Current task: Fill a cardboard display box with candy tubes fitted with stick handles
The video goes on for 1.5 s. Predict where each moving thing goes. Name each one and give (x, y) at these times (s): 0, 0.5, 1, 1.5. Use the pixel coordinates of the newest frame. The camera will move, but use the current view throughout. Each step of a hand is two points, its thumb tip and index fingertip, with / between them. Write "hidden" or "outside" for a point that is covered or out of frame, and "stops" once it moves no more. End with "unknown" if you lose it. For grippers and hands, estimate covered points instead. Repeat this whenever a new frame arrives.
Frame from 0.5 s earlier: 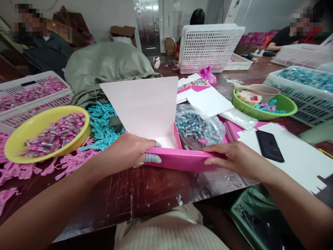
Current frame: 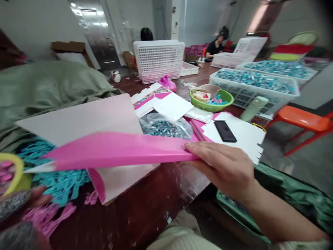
pink cardboard insert sheet: (117, 151) (149, 186) (156, 187) (152, 193)
right hand: (190, 162)/(180, 152) (180, 165)/(181, 143) (168, 155)/(165, 151) (164, 158)/(158, 156)

